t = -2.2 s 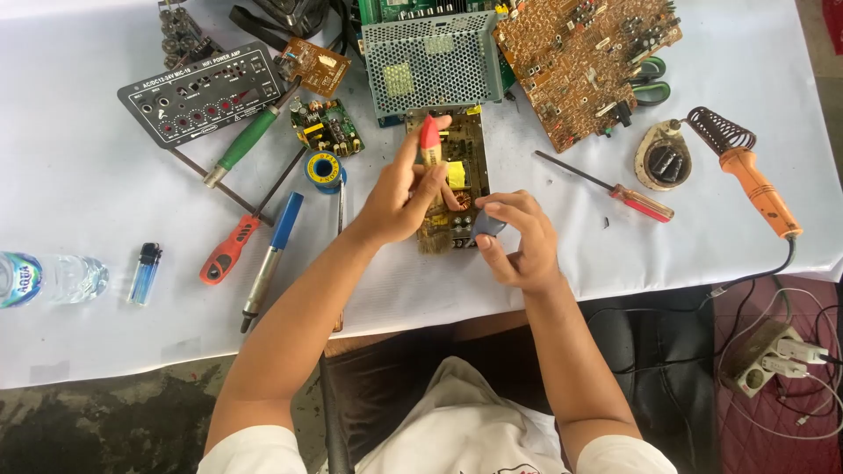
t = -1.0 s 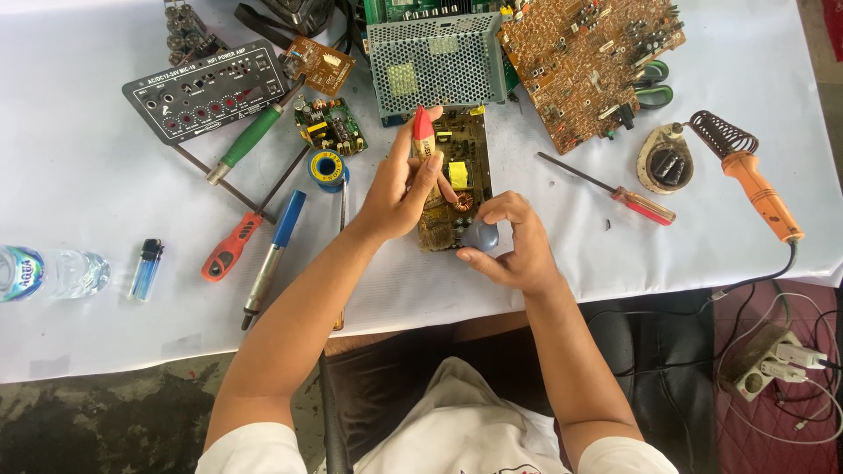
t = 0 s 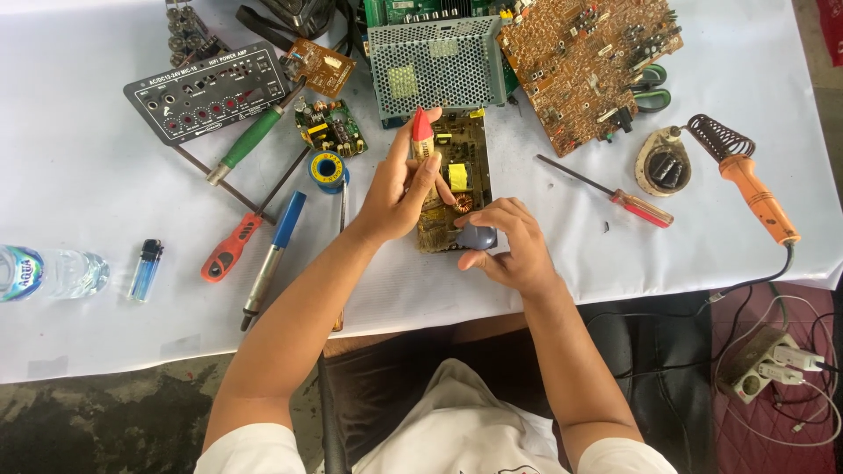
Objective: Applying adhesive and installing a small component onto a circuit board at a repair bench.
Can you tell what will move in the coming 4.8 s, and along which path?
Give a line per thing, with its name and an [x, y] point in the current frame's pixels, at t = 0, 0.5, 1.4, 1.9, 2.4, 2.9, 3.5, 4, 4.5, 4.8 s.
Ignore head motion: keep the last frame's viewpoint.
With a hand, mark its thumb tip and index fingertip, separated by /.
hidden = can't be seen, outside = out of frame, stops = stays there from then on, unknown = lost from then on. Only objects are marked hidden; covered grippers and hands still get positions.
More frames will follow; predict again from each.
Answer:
right hand: [455, 267]/[471, 220] [467, 257]/[461, 224] [463, 254]/[477, 219] [461, 253]/[475, 217] [462, 258]/[469, 216] [453, 252]/[469, 229] [457, 251]/[473, 231] [451, 251]/[464, 225] [474, 245]/[489, 214] [462, 245]/[474, 214]

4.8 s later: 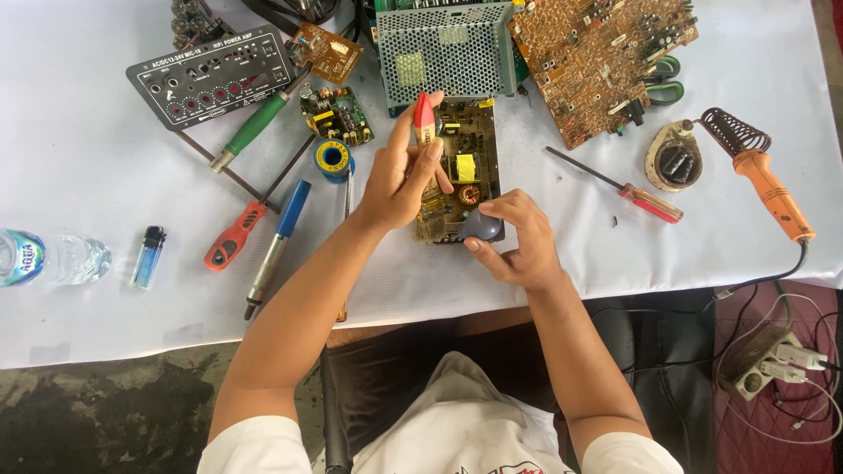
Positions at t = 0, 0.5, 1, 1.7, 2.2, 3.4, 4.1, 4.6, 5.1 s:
screwdriver with a gray-blue handle: [481, 225] [478, 225] [471, 224] [465, 228] [465, 229] [468, 229] [468, 228] [459, 228] [460, 230]
right hand: [470, 237]/[483, 206] [467, 235]/[478, 205] [465, 239]/[469, 216] [470, 240]/[463, 217] [459, 242]/[460, 215] [461, 250]/[471, 216] [461, 247]/[472, 215] [483, 231]/[461, 212] [464, 252]/[464, 226]

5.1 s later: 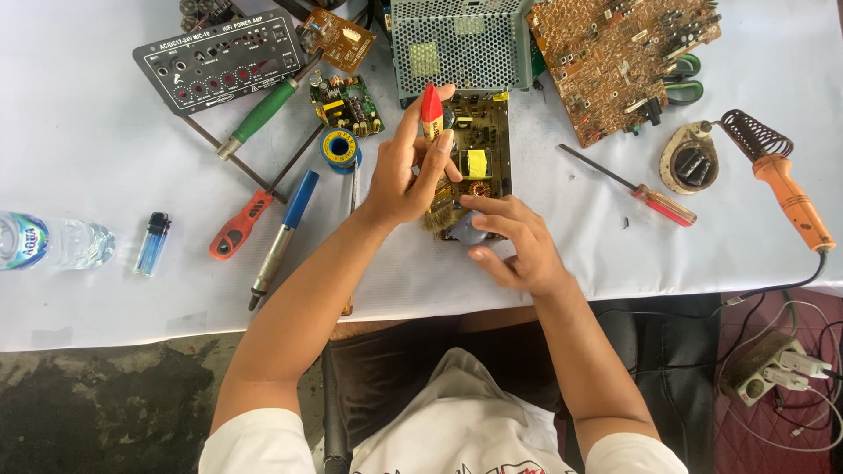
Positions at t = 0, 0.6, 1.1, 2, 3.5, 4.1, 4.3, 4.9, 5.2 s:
red-tipped wooden paintbrush: [436, 157] [436, 156] [436, 156] [434, 155] [448, 161] [392, 124] [380, 117] [313, 133] [419, 154]
screwdriver with a gray-blue handle: [470, 226] [467, 225] [469, 224] [518, 203] [526, 213] [379, 266] [379, 260] [478, 266] [620, 238]
amber-handled screwdriver: [353, 207] [353, 207] [353, 207] [353, 207] [353, 207] [353, 207] [357, 250] [427, 254] [571, 211]
left hand: [450, 140]/[449, 91] [449, 140]/[450, 93] [447, 141]/[450, 92] [447, 138]/[446, 86] [460, 147]/[462, 93] [377, 94]/[368, 41] [364, 88]/[351, 36] [323, 115]/[268, 63] [408, 144]/[373, 75]
right hand: [473, 249]/[475, 223] [478, 243]/[480, 223] [468, 240]/[480, 221] [515, 209]/[518, 185] [529, 213]/[528, 194] [333, 308]/[370, 277] [342, 309]/[371, 275] [438, 300]/[449, 288] [582, 250]/[591, 251]

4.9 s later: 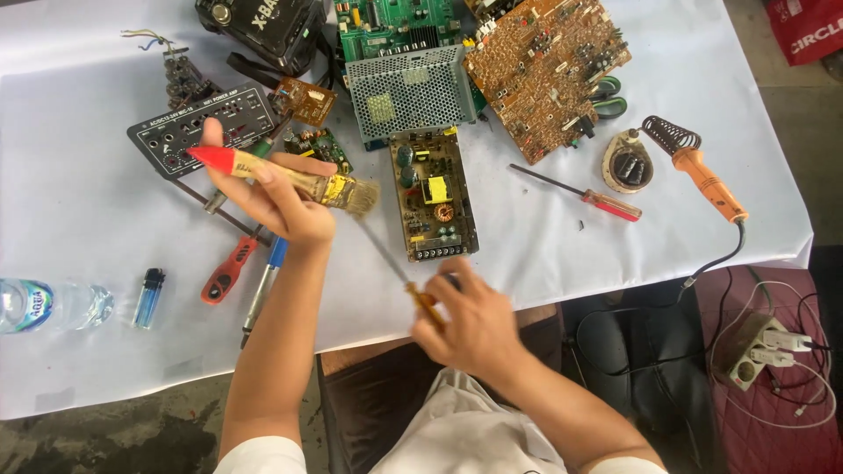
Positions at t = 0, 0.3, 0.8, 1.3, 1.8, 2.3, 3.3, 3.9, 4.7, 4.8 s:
red-tipped wooden paintbrush: [285, 178] [379, 185] [410, 199] [404, 196] [408, 190] [406, 191] [405, 191] [406, 196] [412, 201] [428, 206]
screwdriver with a gray-blue handle: [450, 280] [577, 240] [590, 226] [550, 212] [485, 220] [478, 224] [479, 224] [475, 228] [483, 223] [483, 223]
amber-handled screwdriver: [400, 274] [529, 221] [535, 212] [531, 201] stops
left hand: [292, 162]/[241, 125] [368, 177]/[331, 124] [408, 191]/[382, 144] [400, 187]/[375, 141] [403, 185]/[381, 139] [399, 185]/[378, 141] [400, 185]/[379, 141] [402, 192]/[382, 147] [416, 196]/[398, 146] [439, 207]/[427, 155]
right hand: [418, 317]/[427, 305] [546, 256]/[554, 256] [561, 241]/[567, 237] [541, 220]/[547, 195] [486, 231]/[477, 213] [474, 234]/[467, 222] [475, 235]/[467, 224] [467, 240]/[466, 222] [492, 235]/[479, 221] [489, 236]/[477, 222]

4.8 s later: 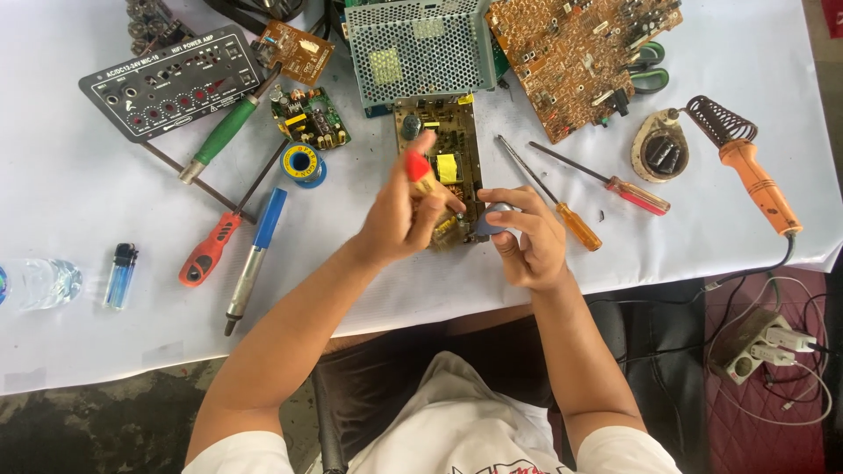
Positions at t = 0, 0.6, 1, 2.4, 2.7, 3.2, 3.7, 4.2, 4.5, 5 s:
red-tipped wooden paintbrush: [431, 196] [411, 190] [426, 187] [417, 182] stops
screwdriver with a gray-blue handle: [493, 220] [486, 221] [489, 221] [484, 226] [479, 229] stops
left hand: [444, 198]/[433, 136] [420, 187]/[404, 126] [440, 188]/[429, 130] [422, 170]/[410, 122] stops
right hand: [499, 235]/[486, 218] [495, 236]/[481, 220] [496, 235]/[483, 216] [469, 247]/[473, 229] [473, 243]/[473, 221] [466, 242]/[476, 224] [483, 242]/[476, 224] [470, 245]/[469, 226] [475, 245]/[467, 226] [462, 242]/[475, 221]

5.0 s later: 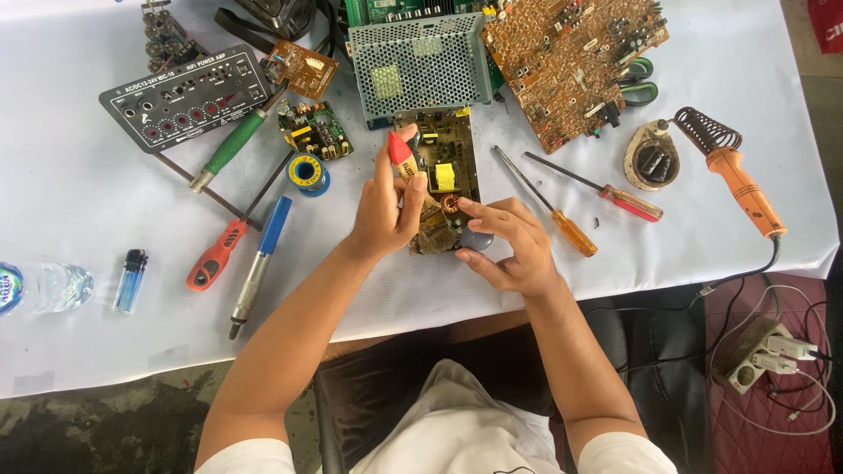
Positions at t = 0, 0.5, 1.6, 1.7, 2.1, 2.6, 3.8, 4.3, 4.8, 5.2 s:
left hand: [422, 179]/[410, 130] [422, 178]/[410, 128] [421, 184]/[410, 134] [420, 185]/[409, 135] [432, 189]/[422, 138] [415, 174]/[398, 126] stops
right hand: [458, 246]/[470, 226] [479, 251]/[465, 221] [471, 242]/[489, 212] [466, 242]/[483, 213] [465, 244]/[478, 214] [465, 237]/[478, 210] [465, 260]/[475, 229] [469, 242]/[465, 228] stops

